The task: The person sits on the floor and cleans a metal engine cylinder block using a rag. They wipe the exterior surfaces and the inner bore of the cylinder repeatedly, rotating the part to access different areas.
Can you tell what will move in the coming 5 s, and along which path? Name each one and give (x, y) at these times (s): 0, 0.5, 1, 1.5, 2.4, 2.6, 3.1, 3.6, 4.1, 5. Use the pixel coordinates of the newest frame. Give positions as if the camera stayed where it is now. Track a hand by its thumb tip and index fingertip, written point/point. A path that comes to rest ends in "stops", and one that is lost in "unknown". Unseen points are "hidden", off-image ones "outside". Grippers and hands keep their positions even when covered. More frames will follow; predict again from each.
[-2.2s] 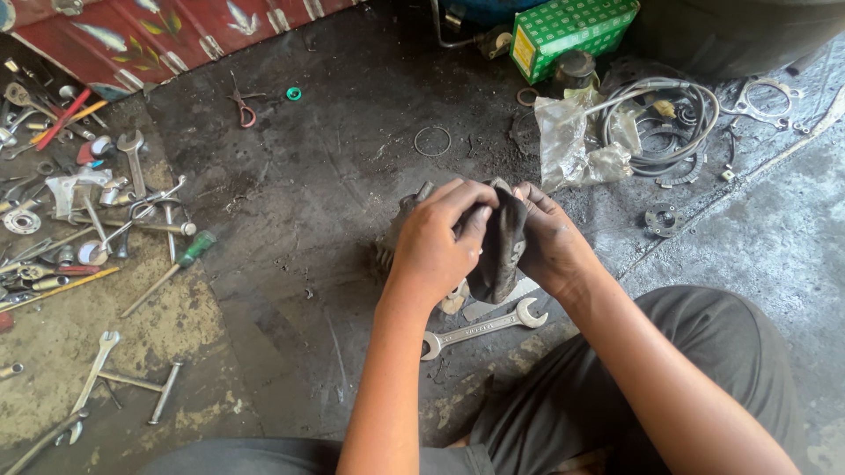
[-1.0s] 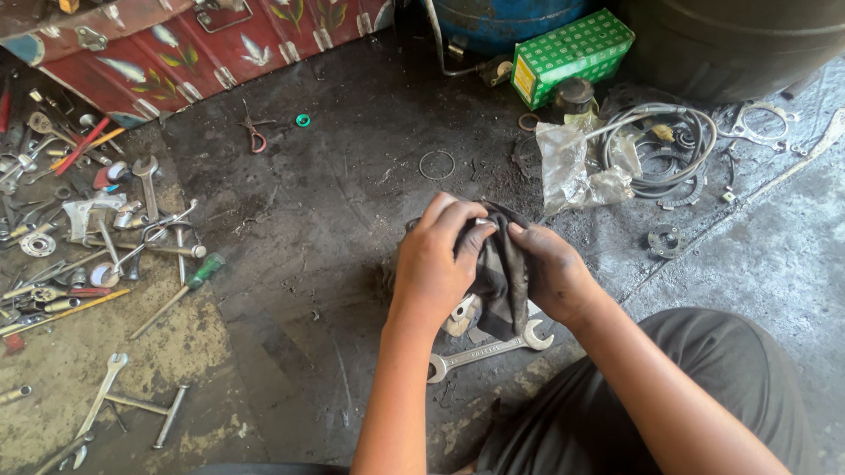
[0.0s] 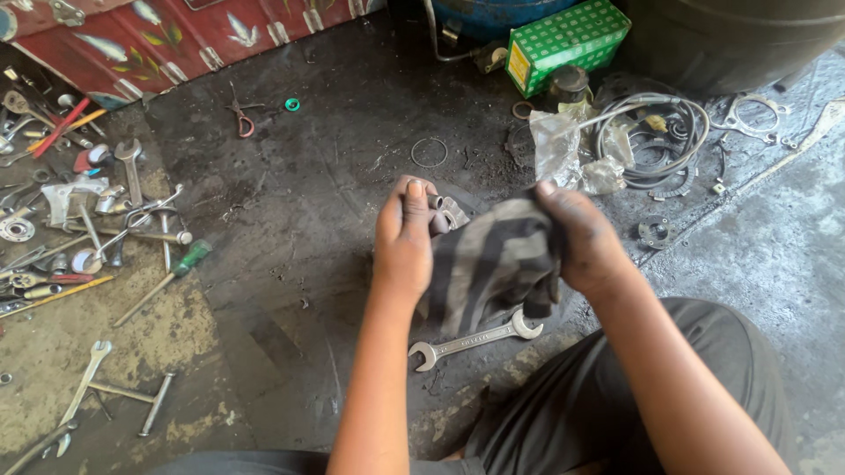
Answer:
dark striped rag: (491, 264) (552, 247) (543, 241) (499, 296) (473, 300) (444, 292) (428, 294) (435, 293) (429, 300) (431, 291)
small metal dowel sleeve: (434, 202) (447, 204) (448, 204) (516, 236) (385, 196) (388, 202) (400, 214) stops
left hand: (414, 182)/(435, 204) (427, 182)/(452, 205) (433, 185)/(453, 208) (518, 218)/(508, 219) (362, 181)/(383, 194) (365, 194)/(386, 201) (382, 199)/(396, 209) stops
right hand: (544, 186)/(516, 205) (593, 164)/(573, 173) (598, 162)/(580, 181) (524, 208)/(495, 231) (462, 267)/(459, 267) (432, 292)/(438, 291) (427, 292)/(429, 276) stops

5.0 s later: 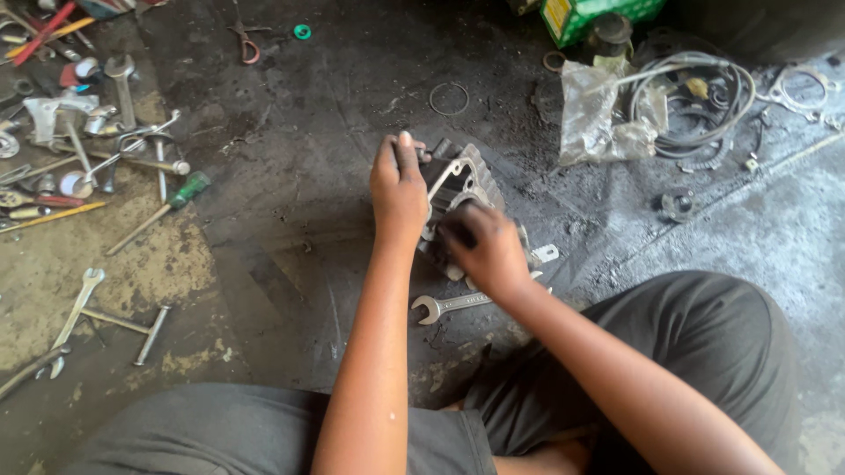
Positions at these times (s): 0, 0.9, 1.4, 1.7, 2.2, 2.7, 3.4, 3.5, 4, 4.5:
dark striped rag: (458, 235) (443, 248) (525, 249) (499, 251) (522, 268) stops
small metal dowel sleeve: (422, 154) (418, 160) (406, 152) (407, 147) (492, 157) (505, 152) (497, 174) (494, 178) (498, 173) (471, 198)
left hand: (405, 132)/(419, 149) (401, 136)/(413, 154) (390, 136)/(407, 152) (389, 132)/(408, 148) (491, 156)/(487, 151) (497, 165)/(500, 148) (428, 136)/(433, 126) (428, 141)/(431, 131) (429, 150)/(434, 144) (422, 149)/(430, 149)
right hand: (443, 235)/(445, 221) (435, 255)/(440, 243) (589, 173)/(589, 163) (494, 276)/(489, 274) (498, 177)/(498, 155) (524, 160)/(508, 154) (515, 174)/(486, 156) (512, 173)/(487, 164) (508, 169)/(489, 168) (482, 189)/(469, 185)

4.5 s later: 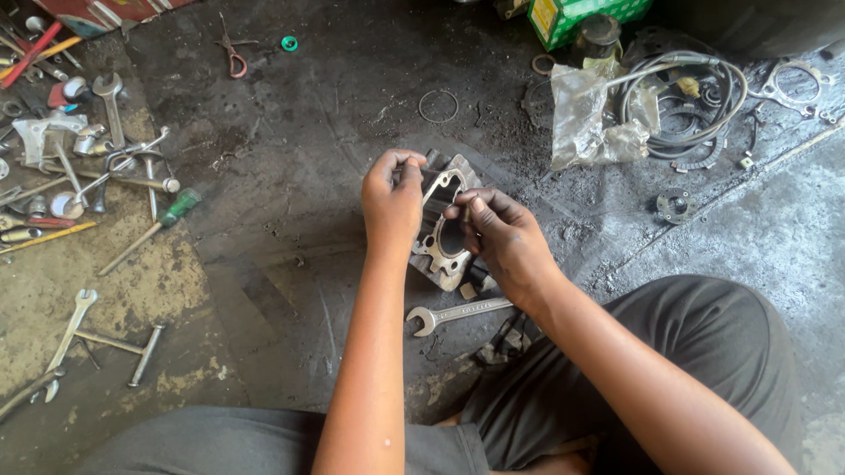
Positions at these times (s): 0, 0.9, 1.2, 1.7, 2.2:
small metal dowel sleeve: (465, 211) (429, 251) stops
left hand: (413, 161)/(421, 160) (409, 162)/(418, 160) (408, 164)/(418, 160) (399, 174)/(392, 181) (397, 176)/(400, 186)
right hand: (476, 201)/(462, 198) (434, 254)/(436, 243) (444, 257)/(430, 243) (435, 256)/(443, 178) (434, 252)/(424, 176)

